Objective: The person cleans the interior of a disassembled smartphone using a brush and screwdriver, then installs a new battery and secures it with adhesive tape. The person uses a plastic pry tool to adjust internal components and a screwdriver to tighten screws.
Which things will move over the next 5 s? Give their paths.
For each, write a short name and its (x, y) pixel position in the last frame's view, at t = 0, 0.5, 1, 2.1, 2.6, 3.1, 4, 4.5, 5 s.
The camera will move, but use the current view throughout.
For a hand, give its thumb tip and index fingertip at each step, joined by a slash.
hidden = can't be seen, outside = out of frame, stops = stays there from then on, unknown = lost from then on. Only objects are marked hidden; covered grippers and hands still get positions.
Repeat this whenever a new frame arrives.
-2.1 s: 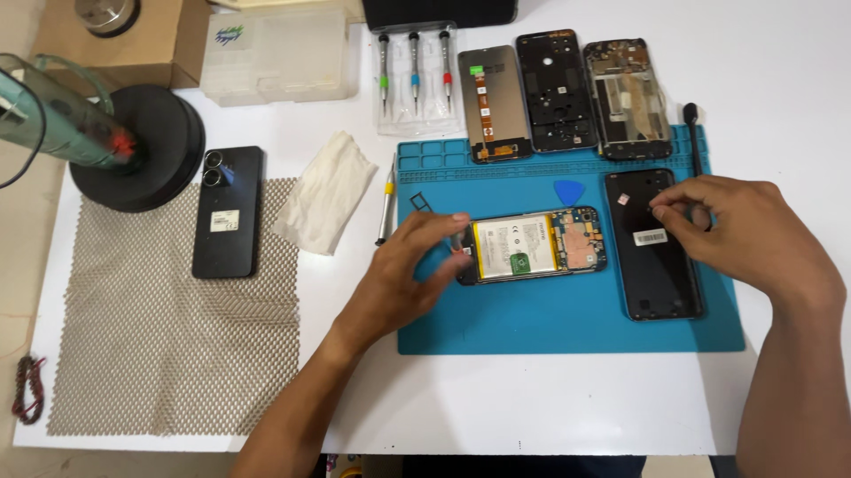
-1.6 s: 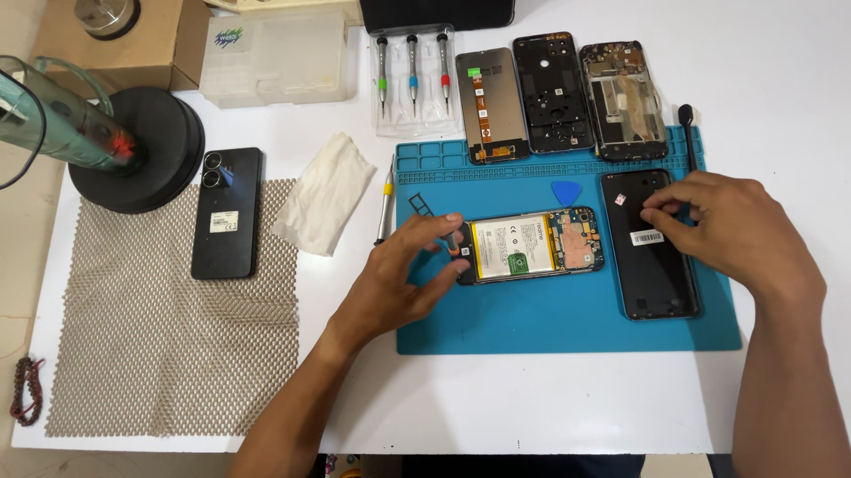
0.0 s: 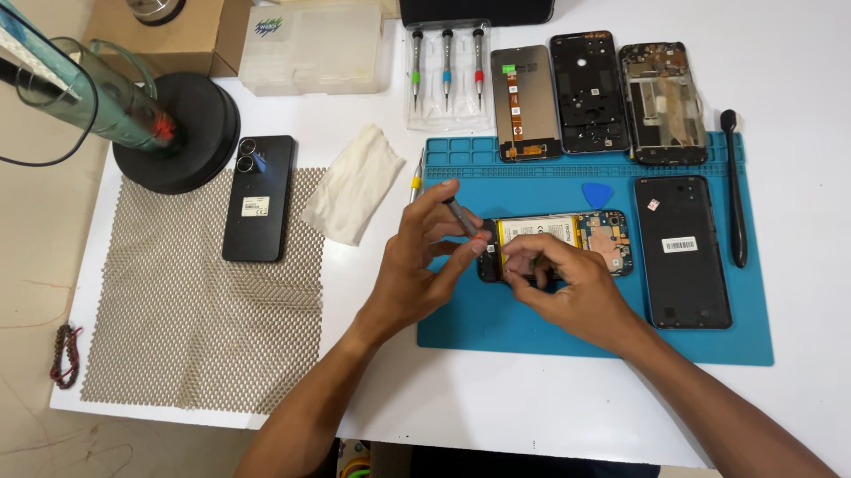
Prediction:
precision screwdriver with orange band: (467, 222) (480, 235) (492, 248) hidden hidden hidden hidden hidden hidden
left hand: (479, 248)/(453, 181) (491, 261)/(465, 199) (493, 271)/(497, 215) (508, 292)/(520, 249) (509, 284)/(521, 245) (505, 276)/(518, 240) (501, 281)/(509, 245) (503, 284)/(514, 253) (506, 286)/(506, 241)
right hand: (512, 284)/(507, 252) (511, 280)/(515, 237) (513, 290)/(512, 244) (512, 286)/(515, 234) (504, 283)/(521, 213) (507, 292)/(515, 216) (503, 284)/(518, 220) (505, 289)/(511, 224) (514, 285)/(519, 219)

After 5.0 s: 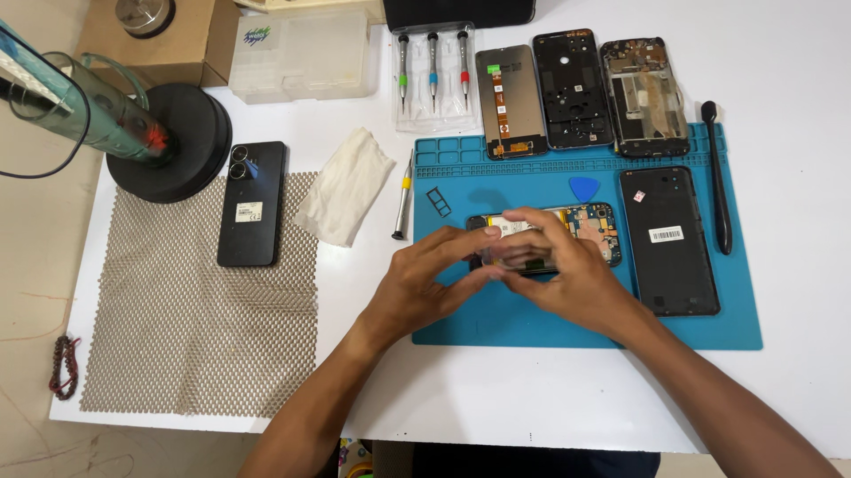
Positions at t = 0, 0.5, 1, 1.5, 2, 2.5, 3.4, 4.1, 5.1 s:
precision screwdriver with orange band: hidden hidden hidden hidden (493, 247) (463, 219) (478, 232) hidden hidden
left hand: (495, 280)/(492, 235) (484, 274)/(488, 239) (485, 273)/(490, 238) (487, 273)/(490, 239) (486, 269)/(491, 230) (465, 240)/(437, 177) (481, 255)/(468, 199) (489, 280)/(496, 249) (494, 275)/(498, 244)
right hand: (505, 279)/(507, 214) (537, 242)/(545, 192) (606, 211)/(615, 161) (623, 271)/(631, 169) (610, 280)/(612, 167) (597, 283)/(594, 203) (601, 284)/(601, 195) stops

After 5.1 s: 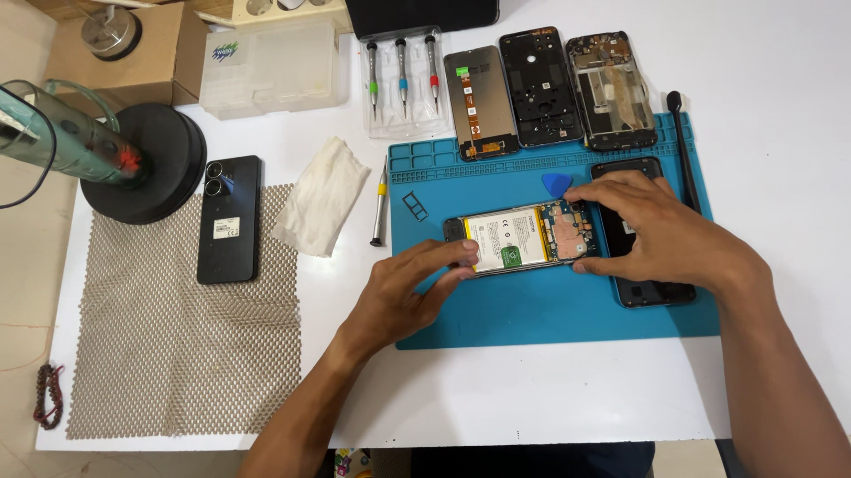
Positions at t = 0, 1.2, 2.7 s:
left hand: (469, 280)/(470, 249) (486, 247)/(474, 202) (513, 279)/(514, 241)
right hand: (575, 284)/(572, 194) (586, 267)/(566, 181) (551, 216)/(537, 212)

